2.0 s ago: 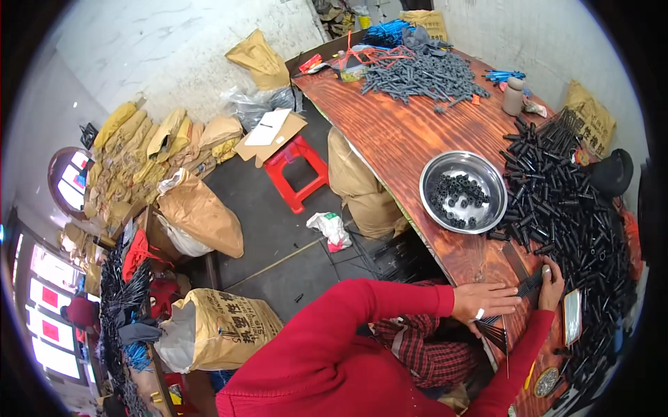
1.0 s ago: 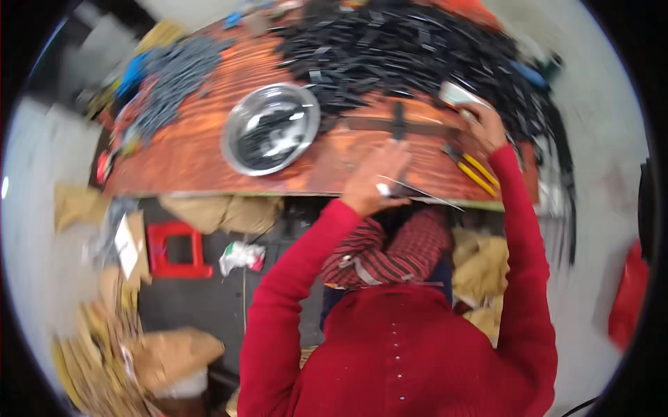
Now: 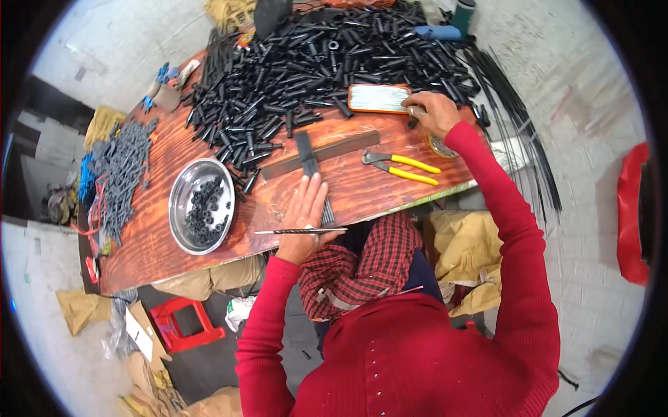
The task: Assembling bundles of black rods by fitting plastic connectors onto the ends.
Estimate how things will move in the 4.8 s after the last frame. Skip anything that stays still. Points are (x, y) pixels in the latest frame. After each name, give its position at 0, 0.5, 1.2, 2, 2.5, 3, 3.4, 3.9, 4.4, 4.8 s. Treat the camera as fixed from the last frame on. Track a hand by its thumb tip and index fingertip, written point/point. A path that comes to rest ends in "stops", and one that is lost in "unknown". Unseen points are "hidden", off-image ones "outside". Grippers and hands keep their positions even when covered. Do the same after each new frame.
right hand: (413, 112)/(406, 106) (380, 101)/(380, 98) (390, 90)/(387, 87) (388, 97)/(384, 92) (330, 128)/(324, 126) (326, 131)/(315, 129) (324, 132)/(316, 130) (321, 129)/(315, 129) (317, 132)/(303, 131) (341, 142)/(327, 136)

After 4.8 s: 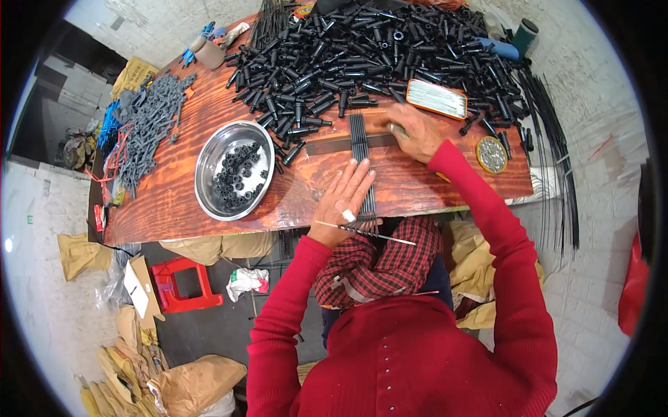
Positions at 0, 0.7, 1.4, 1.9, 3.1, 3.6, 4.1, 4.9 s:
bundle of thin black rods: (362, 175) (367, 193) (368, 196) (368, 193) (368, 199) (366, 198) (370, 197) (369, 204)
left hand: (381, 221)/(373, 172) (377, 220)/(386, 188) (378, 228)/(385, 202) (381, 236)/(386, 205) (380, 240)/(393, 207) (378, 240)/(393, 207) (380, 241)/(393, 208) (383, 244)/(392, 212)
right hand: (394, 129)/(380, 120) (365, 253)/(350, 240) (362, 250)/(351, 233) (384, 224)/(372, 206) (378, 124)/(371, 120) (385, 118)/(372, 116) (385, 119)/(376, 118) (393, 122)/(377, 121)

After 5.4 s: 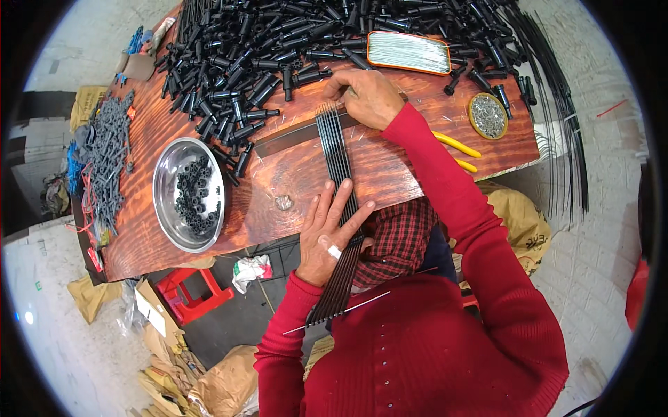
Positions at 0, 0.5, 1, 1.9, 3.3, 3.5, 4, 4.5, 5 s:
bundle of thin black rods: (343, 198) (344, 193) (342, 186) (342, 184) (338, 181) stops
thin metal wire: hidden hidden hidden hidden hidden hidden hidden (349, 74) (323, 93)
left hand: (368, 240)/(372, 203) (367, 241)/(363, 196) (370, 240)/(361, 197) (375, 231)/(361, 182) (368, 229)/(358, 184) stops
right hand: (348, 90)/(333, 91) (338, 97)/(328, 96) (334, 98)/(324, 96) (334, 99)/(322, 87) (397, 43)/(395, 39) (400, 50)/(397, 44) (400, 40)/(397, 38) (369, 69)/(359, 68) (348, 84)/(333, 89)

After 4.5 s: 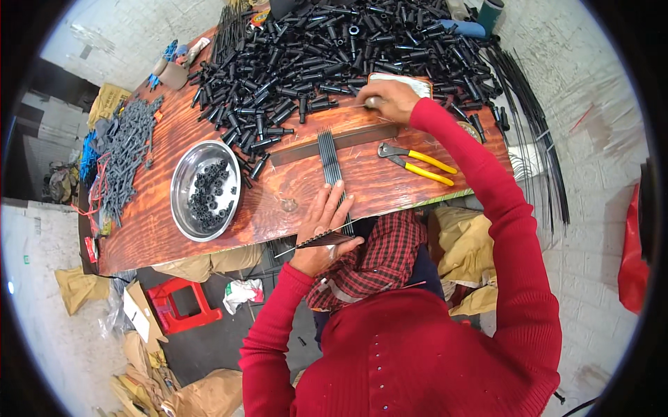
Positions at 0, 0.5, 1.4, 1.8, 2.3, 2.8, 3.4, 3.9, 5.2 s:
black plastic connector: (323, 105) (323, 105) (323, 105) (323, 105) (322, 113) (324, 123) (324, 123) (320, 123) (318, 112)
thin metal wire: (353, 106) (331, 121) (330, 123) (328, 123) hidden hidden hidden hidden hidden
right hand: (369, 104)/(361, 103) (352, 115)/(339, 118) (349, 118)/(334, 120) (342, 120)/(335, 119) (339, 120)/(334, 118) (343, 121)/(336, 120) (338, 119)/(335, 119) (333, 121)/(328, 118) (357, 125)/(349, 120)

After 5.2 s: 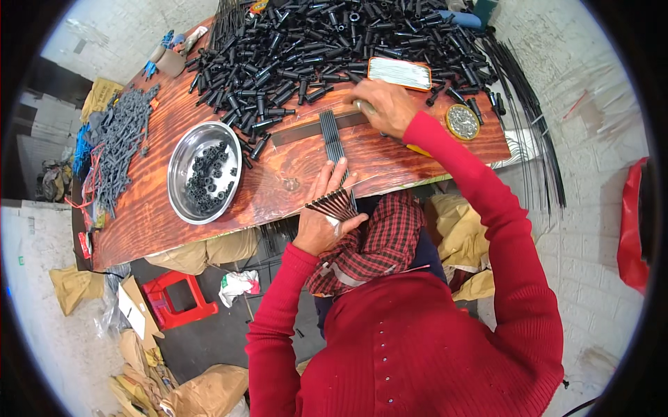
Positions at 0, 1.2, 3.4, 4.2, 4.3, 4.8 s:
bundle of thin black rods: (339, 169) (340, 180) (399, 231) (381, 217) (397, 207) (390, 209)
left hand: (365, 218)/(356, 174) (365, 223)/(358, 182) (362, 285)/(356, 281) (367, 288)/(365, 276) (378, 278)/(379, 267) (381, 279)/(384, 270)
right hand: (358, 106)/(350, 101) (350, 113)/(349, 109) (444, 151)/(411, 160) (388, 118)/(378, 119) (404, 117)/(392, 119) (406, 104)/(391, 105)

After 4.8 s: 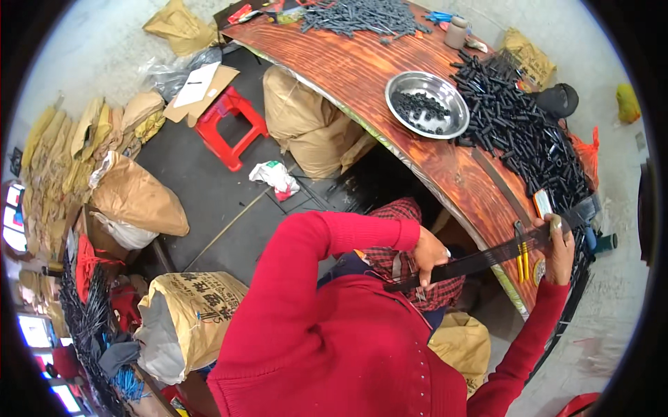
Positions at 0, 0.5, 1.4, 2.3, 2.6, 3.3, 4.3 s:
bundle of thin black rods: (491, 256) (491, 270) (494, 266) (432, 308) (424, 312) (436, 291) (474, 249)
left hand: (422, 290)/(426, 288) (418, 297)/(424, 297) (419, 293)/(421, 295) (383, 295)/(382, 298) (390, 292)/(385, 297) (401, 306)/(401, 314) (519, 202)/(520, 196)
right hand: (557, 222)/(547, 216) (557, 241)/(545, 238) (544, 257)/(534, 253) (414, 305)/(417, 312) (412, 310)/(411, 317) (434, 288)/(430, 300) (490, 218)/(485, 207)

